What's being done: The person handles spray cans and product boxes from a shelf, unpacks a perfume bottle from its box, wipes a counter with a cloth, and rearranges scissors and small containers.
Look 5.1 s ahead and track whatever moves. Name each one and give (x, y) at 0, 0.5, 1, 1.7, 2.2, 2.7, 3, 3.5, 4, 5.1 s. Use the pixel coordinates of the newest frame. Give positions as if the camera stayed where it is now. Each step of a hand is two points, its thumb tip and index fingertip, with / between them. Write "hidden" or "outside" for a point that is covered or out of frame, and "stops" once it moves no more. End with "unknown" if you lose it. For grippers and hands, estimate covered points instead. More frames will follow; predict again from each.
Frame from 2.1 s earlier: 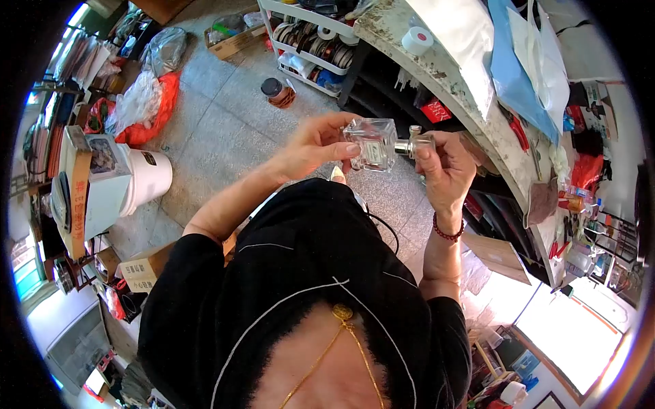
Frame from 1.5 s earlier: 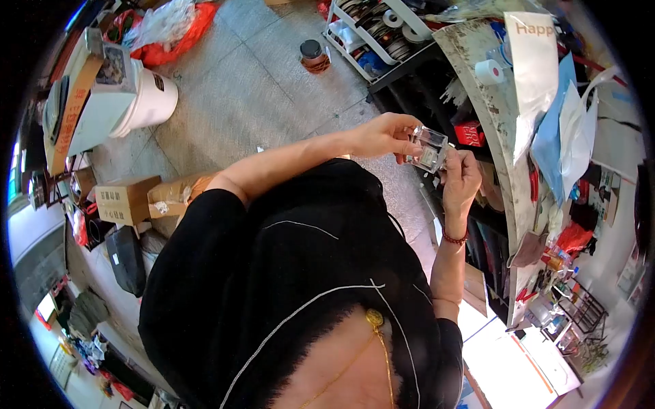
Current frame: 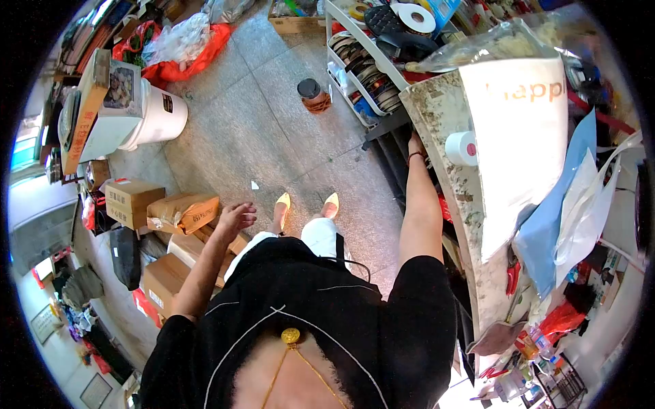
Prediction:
small bottle of amber drink: (528, 346) (528, 346) (528, 346) (528, 346) (528, 346) (528, 346) (524, 347) (529, 349) (540, 337) (541, 335)
red plastic bag: (561, 320) (561, 320) (561, 320) (561, 320) (561, 320) (561, 320) (561, 320) (561, 320) (561, 320) (568, 336)
brown cloth: (496, 337) (496, 337) (496, 337) (496, 337) (503, 339) (519, 330) (521, 325) (527, 318) stops
left hand: (246, 204)/(251, 204) (297, 224)/(299, 228) (316, 323)/(313, 325) (410, 400)/(413, 392) (490, 350)/(508, 345) (510, 341)/(519, 337) (515, 336)/(524, 331) (522, 330)/(531, 325) stops
right hand: (411, 121)/(418, 124) (378, 229)/(376, 230) (333, 351)/(331, 350) (378, 407)/(380, 404) (443, 404)/(446, 399) (532, 366)/(538, 370) (538, 359)/(542, 360) (542, 359)/(547, 360) (553, 347)/(558, 348) (559, 363)/(564, 359)

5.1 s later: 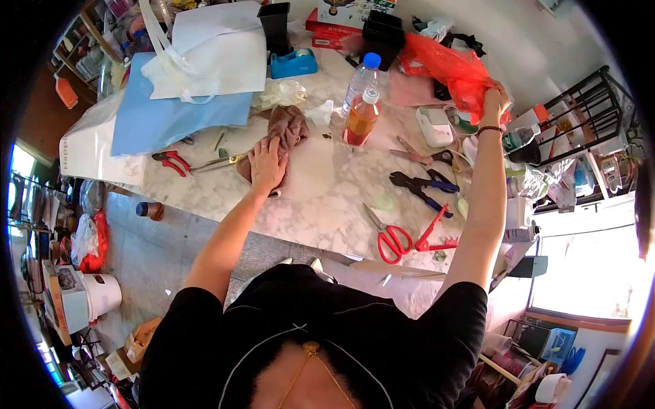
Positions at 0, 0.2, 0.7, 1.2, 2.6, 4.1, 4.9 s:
red plastic bag: (452, 72) (452, 74) (409, 101) (412, 107) stops
red stem stripper tongs: (430, 236) (430, 236) (430, 236) (430, 236) (457, 227) (434, 194) (434, 194)
large knife with wooden handle: (509, 262) (509, 262) (509, 262) (509, 262) (509, 262) (513, 256) (457, 200)
right hand: (490, 91)/(487, 79) (489, 94)/(488, 81) (396, 132)/(407, 115) (415, 151)/(436, 141) (448, 237)/(461, 238) (493, 270)/(496, 277) (461, 231)/(456, 234)

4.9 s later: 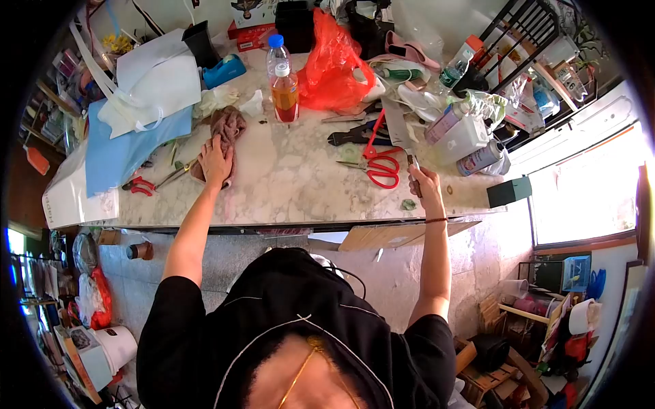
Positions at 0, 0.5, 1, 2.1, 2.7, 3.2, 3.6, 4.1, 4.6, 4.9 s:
large knife with wooden handle: (403, 141) (414, 132) (428, 159) stops
translucent white plastic jug: (463, 139) (463, 139) (464, 136) (480, 162) (445, 255) (420, 316) (472, 332) (477, 324) (461, 333) (473, 332)
left hand: (229, 148)/(219, 136) (229, 148)/(219, 136) (230, 147)/(219, 136) (231, 147)/(219, 134) (290, 189)/(286, 159) (390, 314)/(401, 290) (450, 307)/(457, 290) (498, 269)/(500, 260) (515, 274)/(516, 270) (524, 265)/(525, 261)
right hand: (413, 167)/(411, 173) (431, 164)/(434, 165) (448, 146)/(462, 149) (466, 167)/(471, 172) (434, 264)/(437, 258) (432, 331)/(453, 312) (475, 337)/(483, 333) (475, 327)/(480, 331) (458, 335)/(456, 342) (470, 330)/(466, 338)

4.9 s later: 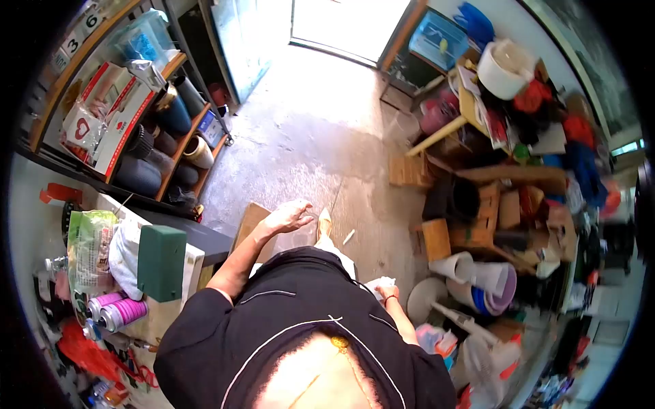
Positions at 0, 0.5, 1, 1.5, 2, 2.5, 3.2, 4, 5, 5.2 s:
translucent white plastic jug: (380, 287) (393, 154) (380, 98) (357, 52) outside hidden hidden hidden hidden hidden
left hand: (312, 219)/(310, 206) (293, 139)/(287, 136) (263, 92)/(260, 97) (263, 79)/(261, 83) (284, 49)/(280, 53) (296, 84)/(297, 88) (397, 174)/(397, 174) (378, 210)/(377, 207) (324, 381)/(324, 376) (289, 399)/(290, 394)
right hand: (375, 288)/(385, 290) (396, 152)/(401, 154) (378, 95)/(382, 96) (362, 51)/(360, 45) outside (326, 36)/(328, 37) (274, 84)/(274, 90) (130, 233)/(120, 236) (127, 330)/(121, 324) (160, 385)/(156, 382)

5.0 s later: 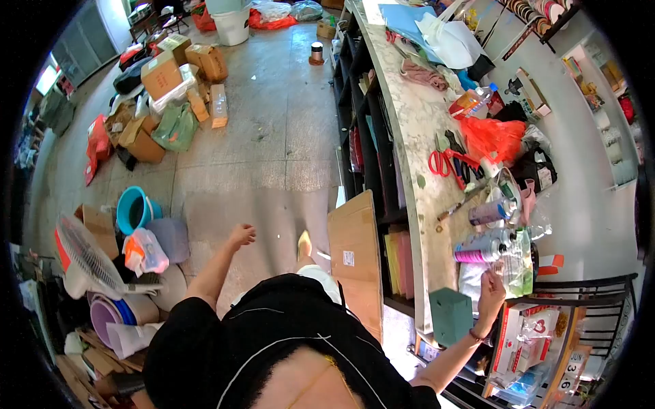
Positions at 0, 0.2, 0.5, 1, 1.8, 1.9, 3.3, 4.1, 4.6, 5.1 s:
white bag with gold lettering: (372, 10) (372, 10) (372, 10) (372, 10) outside outside (513, 35) (529, 55) (521, 53) (507, 71)
blue plastic bag: (407, 22) (407, 22) (407, 22) (407, 22) (407, 22) (407, 22) (481, 84) (491, 93) (489, 95) (534, 87)
left hand: (254, 227)/(254, 229) (283, 187)/(282, 189) (292, 127)/(291, 131) (247, 107)/(247, 111) (263, 55)/(262, 57) (263, 54)/(262, 55) (352, 7)/(353, 5) (328, 12)/(328, 13) stops
right hand: (483, 276)/(487, 271) (447, 212)/(449, 208) (396, 93)/(400, 91) (357, 26)/(371, 20) (379, 3)/outside outside (527, 46)/(528, 52) (514, 74)/(515, 75) (515, 57)/(517, 62) (487, 76)/(489, 80)

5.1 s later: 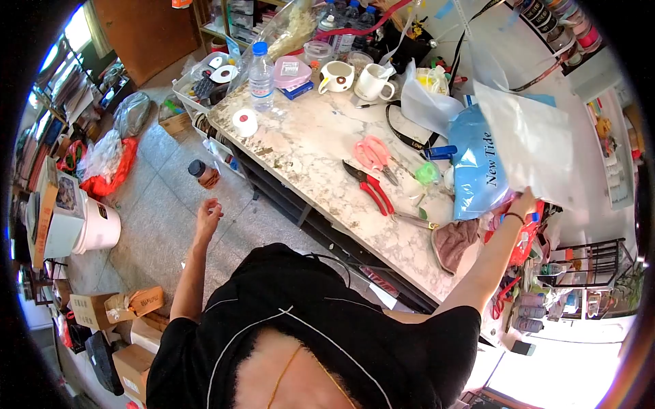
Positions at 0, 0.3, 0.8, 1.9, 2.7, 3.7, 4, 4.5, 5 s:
white bag with gold lettering: (529, 143) (510, 148) (480, 153) (485, 167) stops
white ceramic mug: (372, 83) (372, 83) (372, 83) (372, 83) (371, 81) (381, 109) stops
white roll with red center: (245, 122) (245, 122) (245, 122) (245, 122) (245, 122) (245, 122) (253, 119) (315, 116) (307, 111)
frosted wrapping sheet: (428, 104) (428, 104) (428, 104) (441, 93) (427, 98) stops
left hand: (219, 205)/(217, 199) (218, 208)/(216, 203) (218, 213)/(215, 209) (205, 254)/(204, 254) (209, 250)/(208, 249) (226, 131)/(220, 113) (254, 131)/(248, 108) (311, 129)/(307, 106) (214, 183)/(204, 166)
right hand: (522, 189)/(524, 193) (500, 192)/(498, 197) (485, 185)/(507, 195) (429, 108)/(434, 110) (366, 81)/(373, 78) (358, 102)/(365, 91) (309, 141)/(313, 132) (323, 159)/(327, 151) (303, 136)/(309, 120)

